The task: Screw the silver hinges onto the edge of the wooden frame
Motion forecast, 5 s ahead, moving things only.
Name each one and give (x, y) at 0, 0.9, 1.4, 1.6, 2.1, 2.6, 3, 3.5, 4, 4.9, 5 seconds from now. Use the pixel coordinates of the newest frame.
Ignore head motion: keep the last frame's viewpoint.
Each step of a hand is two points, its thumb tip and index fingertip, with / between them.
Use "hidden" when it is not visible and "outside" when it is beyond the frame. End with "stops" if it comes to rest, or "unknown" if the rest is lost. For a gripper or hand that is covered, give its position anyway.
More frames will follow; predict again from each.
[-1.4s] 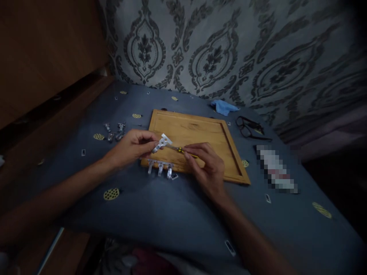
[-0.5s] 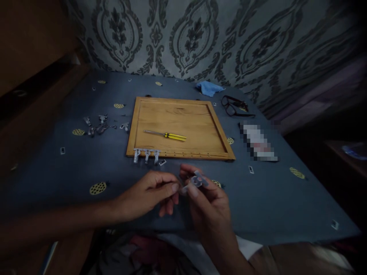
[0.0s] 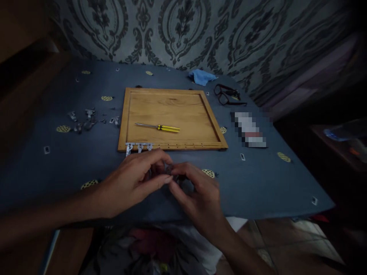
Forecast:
silver hinge: (174, 175) (163, 152) (161, 147) (160, 146) (160, 149) stops
left hand: (171, 174)/(173, 168) (153, 142)/(152, 131) (156, 161)/(160, 141) (157, 159)/(161, 140) (160, 158)/(162, 139) (160, 158)/(162, 138) (159, 158)/(161, 138) (159, 158)/(161, 139) stops
right hand: (169, 176)/(168, 178) (159, 157)/(167, 161) (157, 149)/(163, 156) (157, 148)/(162, 156) (158, 148)/(165, 159) (170, 149)/(165, 148) (166, 156)/(160, 151) (167, 158)/(160, 153) stops

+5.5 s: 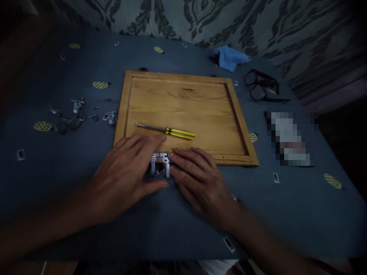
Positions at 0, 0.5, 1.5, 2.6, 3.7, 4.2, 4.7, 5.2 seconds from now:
left hand: (163, 177)/(166, 142) (161, 177)/(168, 146) (162, 173)/(167, 148) (163, 174)/(166, 152) (167, 180)/(163, 156) stops
right hand: (176, 178)/(164, 170) (175, 178)/(164, 170) (175, 179)/(166, 170) (175, 179)/(167, 172) (188, 148)/(180, 139) (108, 106)/(105, 106) (90, 116)/(91, 106) (125, 82)/(124, 80)

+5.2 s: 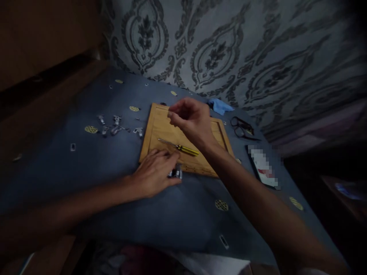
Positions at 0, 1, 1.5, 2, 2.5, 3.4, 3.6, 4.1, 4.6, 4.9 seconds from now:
yellow and black screwdriver: (179, 147) (179, 147) (179, 147) (179, 147) (179, 147) (211, 150) (213, 150) (221, 158) (218, 158) (216, 158)
small screw: (169, 112) (180, 164) stops
right hand: (167, 113)/(165, 112) (181, 165)/(179, 164) (182, 167)/(177, 167) (182, 167)/(176, 167) (184, 167)/(182, 163) (220, 148)/(222, 148) (211, 145)/(214, 145) (218, 152)/(213, 156) (213, 155)/(208, 156) (207, 155)/(204, 156)

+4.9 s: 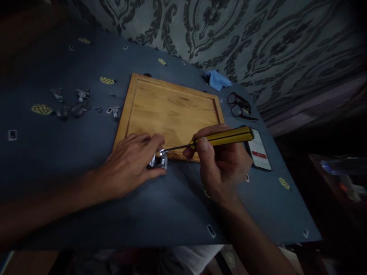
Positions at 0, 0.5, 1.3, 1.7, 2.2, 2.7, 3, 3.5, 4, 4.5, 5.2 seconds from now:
yellow and black screwdriver: (208, 141) (194, 130) (213, 136) (205, 138) (205, 140) (201, 135) (193, 128) (200, 130) (204, 131) (198, 129) (191, 126)
right hand: (195, 138)/(192, 139) (176, 130)/(183, 118) (203, 132)/(211, 136) (196, 134)/(204, 137) (194, 140)/(194, 137) (194, 137)/(195, 126) (176, 128)/(187, 123) (187, 126)/(199, 128) (193, 127)/(203, 130) (191, 129)/(190, 116) (177, 124)/(184, 122)

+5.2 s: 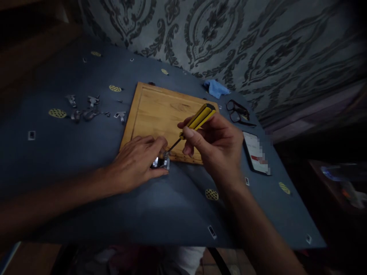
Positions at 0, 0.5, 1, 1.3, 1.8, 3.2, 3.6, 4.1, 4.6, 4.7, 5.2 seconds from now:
yellow and black screwdriver: (192, 128) (185, 125) (198, 127) (196, 129) (192, 134) (194, 128) (196, 133) (203, 132) (199, 133) (198, 133) (195, 133)
right hand: (180, 127)/(186, 126) (172, 125)/(181, 121) (188, 120)/(201, 129) (185, 123)/(198, 130) (176, 136)/(193, 135) (190, 127)/(190, 118) (186, 131)/(192, 128) (194, 126)/(203, 132) (189, 128)/(200, 135) (189, 128)/(199, 135) (188, 133)/(188, 126)

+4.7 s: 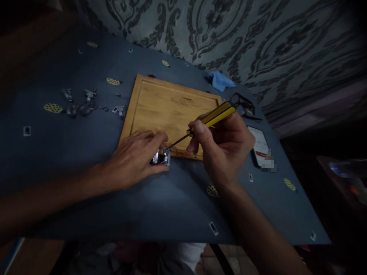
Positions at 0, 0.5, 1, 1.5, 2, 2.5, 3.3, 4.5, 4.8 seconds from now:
yellow and black screwdriver: (201, 126) (197, 126) (197, 127) (208, 124) (200, 128) (199, 129) (207, 127) (198, 129) (200, 131)
right hand: (190, 121)/(202, 129) (189, 126)/(190, 119) (188, 127)/(190, 118) (205, 116)/(209, 123) (190, 122)/(201, 128) (188, 128)/(197, 126) (201, 118)/(207, 126) (191, 129)/(192, 118) (192, 121)/(205, 133)

